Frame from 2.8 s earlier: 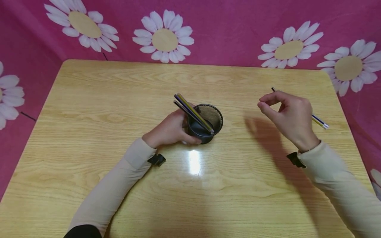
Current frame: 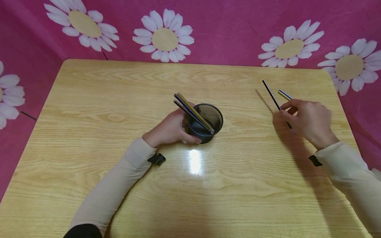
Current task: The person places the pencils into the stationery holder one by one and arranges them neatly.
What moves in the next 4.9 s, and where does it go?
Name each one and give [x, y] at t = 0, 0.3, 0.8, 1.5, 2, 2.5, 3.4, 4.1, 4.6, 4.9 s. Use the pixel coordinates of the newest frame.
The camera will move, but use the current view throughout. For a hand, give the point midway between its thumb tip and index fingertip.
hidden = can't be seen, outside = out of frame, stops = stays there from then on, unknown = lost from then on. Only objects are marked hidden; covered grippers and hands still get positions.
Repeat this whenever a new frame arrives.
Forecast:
black pencil: [278, 106] [272, 105] [262, 101] [248, 98] [227, 95] [217, 92] [202, 101] [194, 110] [191, 113] [190, 114]
right hand: [279, 111] [275, 110] [265, 108] [251, 109] [233, 107] [223, 106] [209, 112] [202, 118] [199, 120] [199, 121]

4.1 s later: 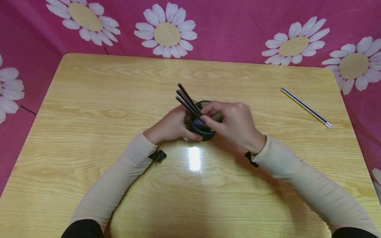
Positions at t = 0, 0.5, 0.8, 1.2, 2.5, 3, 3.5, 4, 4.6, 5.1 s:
black pencil: [196, 108] [193, 110] [192, 112] [190, 114] [196, 111] stops
right hand: [204, 116] [202, 118] [201, 119] [201, 120] [208, 114] [233, 103] [254, 102] [268, 105] [281, 101] [292, 100]

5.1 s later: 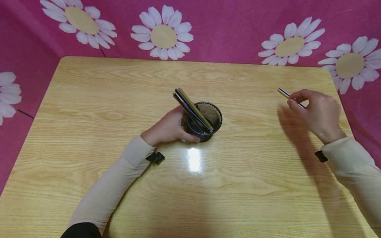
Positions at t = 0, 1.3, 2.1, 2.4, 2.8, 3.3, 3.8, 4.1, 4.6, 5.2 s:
yellow pencil: [302, 108] [302, 108] [302, 109] [302, 109] [301, 110] [297, 108] [284, 107] [273, 108] [265, 107] [250, 103]
right hand: [289, 100] [297, 106] [298, 108] [298, 107] [297, 108] [293, 105] [281, 104] [273, 106] [268, 108] [254, 107]

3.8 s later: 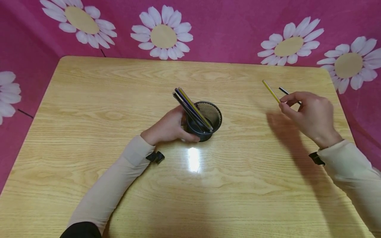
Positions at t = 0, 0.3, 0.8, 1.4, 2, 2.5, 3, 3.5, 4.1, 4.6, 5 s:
yellow pencil: [283, 106] [273, 107] [265, 106] [250, 102] [240, 98] [228, 88] [216, 92] [207, 99] [200, 104] [197, 106] [196, 107]
right hand: [280, 103] [272, 105] [267, 108] [253, 107] [242, 103] [231, 94] [219, 96] [211, 102] [203, 105] stops

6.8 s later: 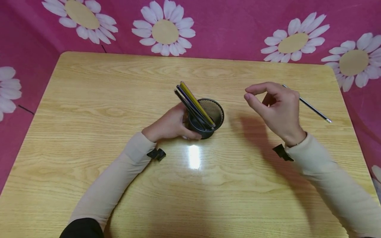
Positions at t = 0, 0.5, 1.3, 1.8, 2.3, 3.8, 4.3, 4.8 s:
blue pencil: [307, 104] [307, 104] [307, 104] [307, 104] [307, 104] [304, 103] [295, 101] [281, 102]
right hand: [247, 95] [266, 92] [289, 92] [300, 94] [300, 98] [300, 99] [292, 96] [279, 98]

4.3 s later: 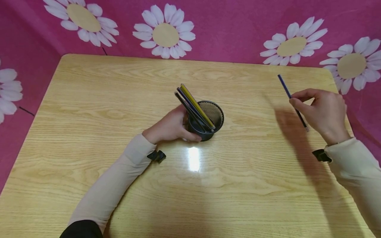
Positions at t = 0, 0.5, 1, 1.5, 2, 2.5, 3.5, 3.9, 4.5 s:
blue pencil: [293, 103] [280, 104] [261, 106] [247, 107] [238, 100] [226, 87] [203, 103] [199, 107] [194, 110]
right hand: [291, 99] [278, 100] [260, 105] [249, 108] [241, 103] [230, 92] [207, 105] [203, 110] [199, 114]

